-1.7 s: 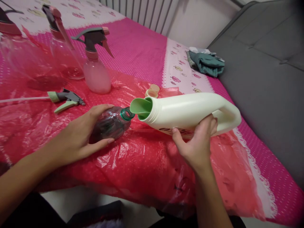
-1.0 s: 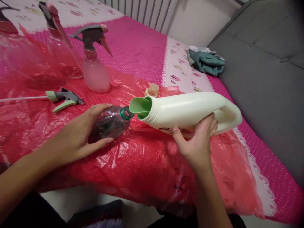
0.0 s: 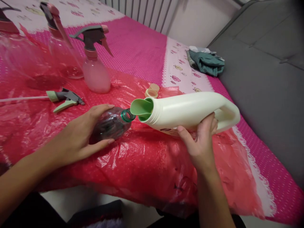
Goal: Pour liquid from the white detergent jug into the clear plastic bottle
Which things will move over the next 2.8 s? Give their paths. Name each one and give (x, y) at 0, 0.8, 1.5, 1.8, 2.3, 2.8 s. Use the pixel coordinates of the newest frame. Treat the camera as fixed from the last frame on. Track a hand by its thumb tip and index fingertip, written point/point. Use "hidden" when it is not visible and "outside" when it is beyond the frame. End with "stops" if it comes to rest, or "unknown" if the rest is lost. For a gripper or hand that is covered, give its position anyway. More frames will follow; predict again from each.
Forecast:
clear plastic bottle with green neck: (111, 124) (111, 125) (111, 125) (111, 125) (111, 125) (118, 133)
left hand: (112, 137)/(113, 108) (113, 137)/(113, 108) (113, 137)/(113, 107) (113, 138)/(113, 107) (112, 138)/(114, 107) (114, 143)/(121, 115)
right hand: (176, 127)/(196, 107) (174, 127)/(198, 107) (176, 128)/(198, 106) (175, 127)/(197, 106) (172, 131)/(197, 107) (155, 131)/(184, 109)

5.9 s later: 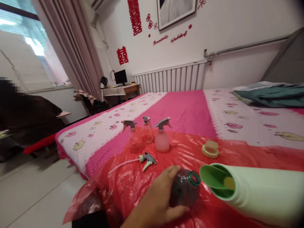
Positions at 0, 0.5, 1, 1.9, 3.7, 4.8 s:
white detergent jug with green spout: hidden hidden hidden outside outside (295, 187)
clear plastic bottle with green neck: (184, 189) (184, 186) (183, 184) (182, 183) (181, 176) (193, 177)
left hand: (187, 214)/(180, 168) (184, 205)/(180, 167) (186, 198)/(182, 165) (186, 200)/(180, 164) (185, 192)/(178, 157) (194, 192)/(194, 159)

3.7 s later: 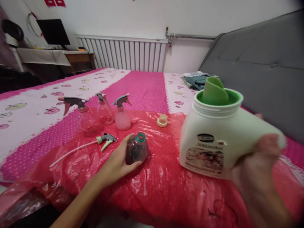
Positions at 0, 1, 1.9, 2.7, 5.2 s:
white detergent jug with green spout: (219, 138) (197, 136) (195, 134) (202, 129) (200, 129)
clear plastic bottle with green neck: (137, 149) (147, 148) (146, 147) (152, 145) (149, 144)
left hand: (140, 160)/(135, 135) (147, 158)/(148, 134) (148, 158)/(150, 133) (160, 156)/(156, 130) unknown
right hand: (271, 128)/(242, 124) (236, 135)/(211, 125) (220, 141)/(205, 136) (238, 122)/(207, 116) (233, 123)/(213, 125)

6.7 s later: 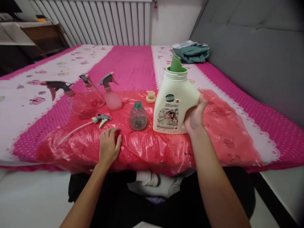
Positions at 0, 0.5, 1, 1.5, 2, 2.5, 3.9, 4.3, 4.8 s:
white detergent jug with green spout: (174, 103) (174, 105) (173, 106) (173, 105) (189, 96) (205, 101) (205, 106) (202, 107) (199, 106)
clear plastic bottle with green neck: (138, 117) (138, 117) (138, 117) (136, 116) (140, 118) (143, 119) (147, 113) stops
left hand: (119, 134)/(119, 130) (120, 135)/(121, 132) (115, 132)/(116, 127) (142, 117)/(132, 107) (143, 122)/(138, 110) (146, 123)/(142, 111) (152, 115)/(149, 111) (151, 114)/(148, 109) (151, 114)/(147, 109)
right hand: (205, 92)/(186, 93) (205, 94)/(188, 93) (199, 95)/(182, 96) (200, 95)/(184, 95) (223, 82)/(200, 85) (202, 94)/(200, 96) (193, 95)/(192, 100) (183, 98)/(187, 99) (180, 106)/(187, 104)

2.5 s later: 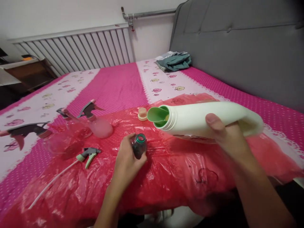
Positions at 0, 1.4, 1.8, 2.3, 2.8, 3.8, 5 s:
white detergent jug with green spout: (207, 119) (208, 122) (204, 123) (201, 122) (200, 121) (198, 120) (196, 121)
clear plastic bottle with green neck: (139, 147) (141, 139) (139, 140) stops
left hand: (143, 151)/(136, 136) (148, 139)/(145, 135) (147, 139)/(142, 133) stops
right hand: (202, 113)/(198, 111) (190, 114)/(190, 115) (179, 118)/(184, 114) (178, 125)/(186, 119) (196, 136)/(201, 132) (203, 135)/(206, 132) (201, 133)/(202, 132)

